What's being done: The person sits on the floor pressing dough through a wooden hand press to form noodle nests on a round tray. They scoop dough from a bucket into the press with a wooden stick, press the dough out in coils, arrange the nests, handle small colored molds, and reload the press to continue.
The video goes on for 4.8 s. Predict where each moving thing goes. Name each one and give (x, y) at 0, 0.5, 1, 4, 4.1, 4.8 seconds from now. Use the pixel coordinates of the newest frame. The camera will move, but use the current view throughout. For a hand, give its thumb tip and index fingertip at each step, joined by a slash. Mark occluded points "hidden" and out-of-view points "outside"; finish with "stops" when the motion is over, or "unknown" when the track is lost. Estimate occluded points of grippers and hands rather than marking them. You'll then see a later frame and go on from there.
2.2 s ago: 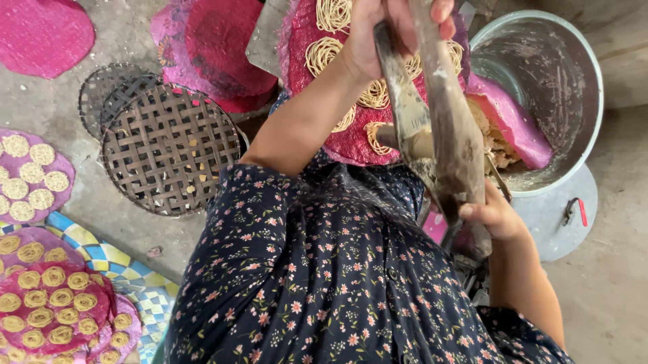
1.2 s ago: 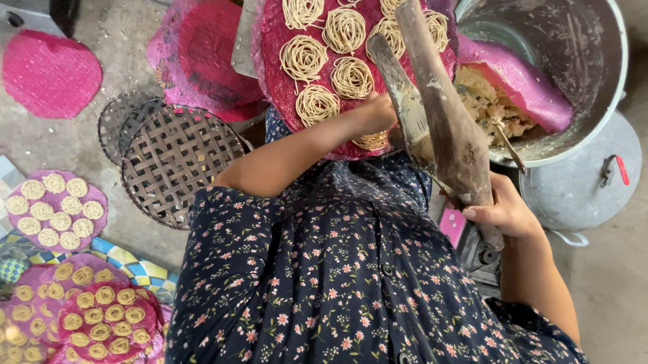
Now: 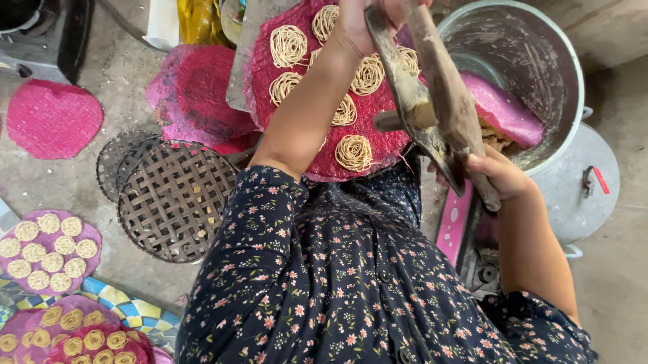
wooden hand press: (451, 106) (448, 101) (419, 106) (431, 75) (430, 83) (445, 94)
right hand: (473, 160)/(441, 152) (471, 161)/(458, 148) (448, 170)/(445, 148) (463, 118)/(459, 98) (465, 128)/(460, 106) (471, 142)/(461, 134)

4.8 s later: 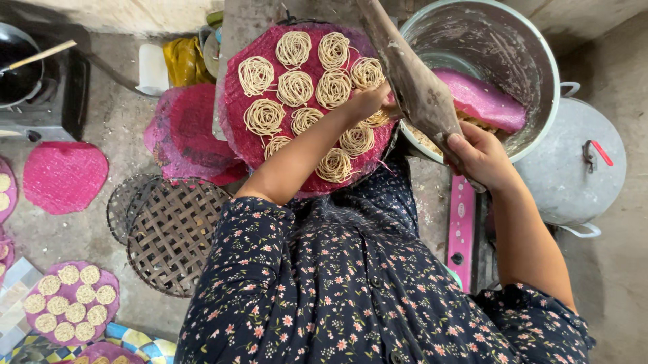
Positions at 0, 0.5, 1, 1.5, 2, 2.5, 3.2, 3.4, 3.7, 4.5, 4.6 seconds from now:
wooden hand press: (420, 93) (502, 91) (463, 119) (466, 118) (459, 95) stops
small green mold: hidden hidden hidden hidden hidden hidden (193, 94) (197, 94) (205, 95) (198, 132) (168, 137)
left hand: (397, 78)/(395, 91) (387, 98)/(378, 70) (281, 100)/(260, 69) (219, 128)/(198, 110) (232, 78)/(203, 58) (203, 93)/(198, 90) (251, 111)/(236, 80) (245, 105)/(234, 79) (247, 111)/(241, 94) (242, 125)/(202, 99) (222, 125)/(168, 107)
right hand: (452, 137)/(441, 131) (506, 136)/(490, 141) (455, 140)/(450, 148) (452, 143)/(472, 133) (448, 141)/(474, 115) (447, 161)/(463, 145) (426, 171)/(444, 154) (424, 178)/(442, 161) (426, 191)/(443, 174) (432, 188)/(447, 170) (419, 167)/(430, 145)

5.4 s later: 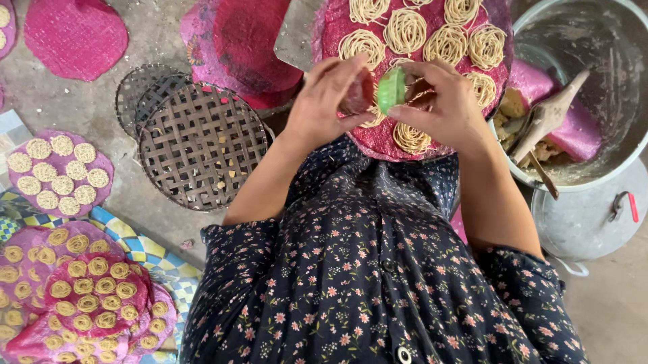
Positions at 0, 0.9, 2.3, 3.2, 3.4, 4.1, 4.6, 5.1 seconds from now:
pink-lined round tray of noodle nests: (413, 61) (413, 61) (413, 61) (413, 61) (413, 61) (413, 61) (382, 68) (382, 76)
small green mold: (391, 91) hidden (383, 138) stops
small red mold: (363, 92) (452, 125) (509, 111) stops
small salmon-pink mold: (350, 95) (416, 116) (399, 104) (316, 19) (349, 2) (321, 30) stops
small brown mold: hidden hidden (455, 86) outside (475, 23) stops
left hand: (373, 122)/(355, 57) (414, 145)/(436, 78) (417, 139)/(422, 55) (300, 5)/outside outside (301, 29)/(278, 5) (310, 98)/(310, 85) (315, 106)/(315, 86)
right hand: (388, 115)/(401, 68) (416, 130)/(443, 81) (419, 115)/(436, 74) outside (522, 44)/(561, 5) (510, 156)/(524, 138) (430, 145)/(431, 133) (420, 147)/(433, 123)

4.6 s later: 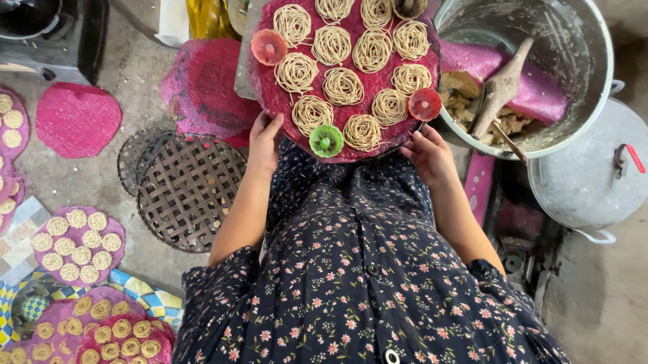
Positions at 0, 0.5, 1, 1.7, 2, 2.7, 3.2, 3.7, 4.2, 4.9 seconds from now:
pink-lined round tray of noodle nests: (346, 69) (344, 83) (347, 49) outside outside outside outside outside (340, 8) outside
left hand: (278, 115)/(277, 103) (285, 122)/(282, 102) (269, 82)/(262, 54) (400, 81)/(387, 44) (366, 41)/(353, 23) (242, 13)/(232, 18) (258, 22)/(253, 8) (316, 44)/(310, 26) (325, 52)/(321, 47) (359, 61)/(310, 51)
right hand: (418, 134)/(417, 123) (408, 139)/(415, 112) (447, 108)/(456, 57) (436, 31)/outside (406, 34)/outside outside outside outside outside outside

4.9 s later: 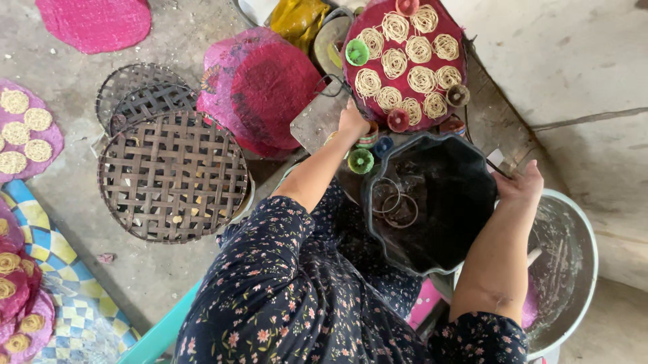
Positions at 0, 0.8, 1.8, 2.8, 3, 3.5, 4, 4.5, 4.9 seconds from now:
pink-lined round tray of noodle nests: (405, 63) (473, 103) stops
brown fine-weave bamboo tray: (173, 177) (173, 177) (287, 141) (270, 134) (267, 135) (244, 118) (259, 138) (252, 137) (252, 137)
dark wide-weave bamboo tray: hidden hidden hidden (266, 138) (264, 138) (261, 111) (266, 126) (266, 59) (483, 163)
left hand: (376, 122)/(345, 87) (197, 179)/(162, 202) (269, 195)/(264, 198) (237, 158)/(224, 141) (232, 154)/(218, 142) (270, 127)/(275, 115) (284, 135)/(269, 118) (282, 102)/(277, 87) (429, 212)/(448, 216)
right hand: (541, 142)/(514, 137) (586, 253)/(587, 247) (605, 247)/(603, 240) (547, 251)/(541, 243) (545, 254)/(538, 245) (537, 256)/(532, 248) (528, 256)/(523, 249) (514, 235)/(511, 226) (522, 221)/(518, 205)

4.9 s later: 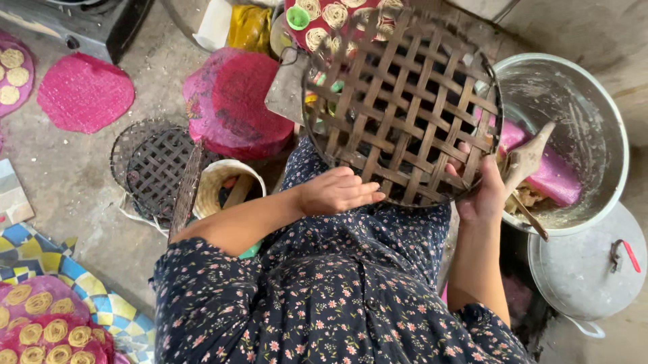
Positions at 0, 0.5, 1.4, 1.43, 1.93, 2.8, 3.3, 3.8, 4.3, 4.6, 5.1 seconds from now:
wooden hand press: (524, 160) (524, 160) (524, 160) (524, 160) (524, 160) (524, 160) (524, 160) (524, 160) (524, 160) (524, 160) (505, 173)
dark wide-weave bamboo tray: (402, 106) (426, 108) (403, 69) (404, 70) (404, 78) (402, 82) (384, 125) stops
round crimson mesh mat: (246, 99) (246, 99) (246, 99) (246, 99) (247, 91) (237, 71) (209, 6) (306, 61) (389, 108) (392, 112) (384, 115)
left hand: (356, 195)/(378, 190) (318, 98)/(309, 74) (283, 131)/(282, 129) (284, 130)/(282, 127) (281, 127)/(281, 118) (253, 96)/(255, 93) (207, 18)/(210, 7) unknown
right hand: (490, 157)/(478, 140) (498, 160)/(508, 143) (433, 176)/(424, 158) (434, 179)/(425, 159) (430, 193)/(424, 167) (426, 194)/(418, 175) (416, 198)/(423, 183) (454, 166)/(524, 116) (450, 149)/(485, 121) (455, 153)/(490, 128) (492, 184)/(506, 197)

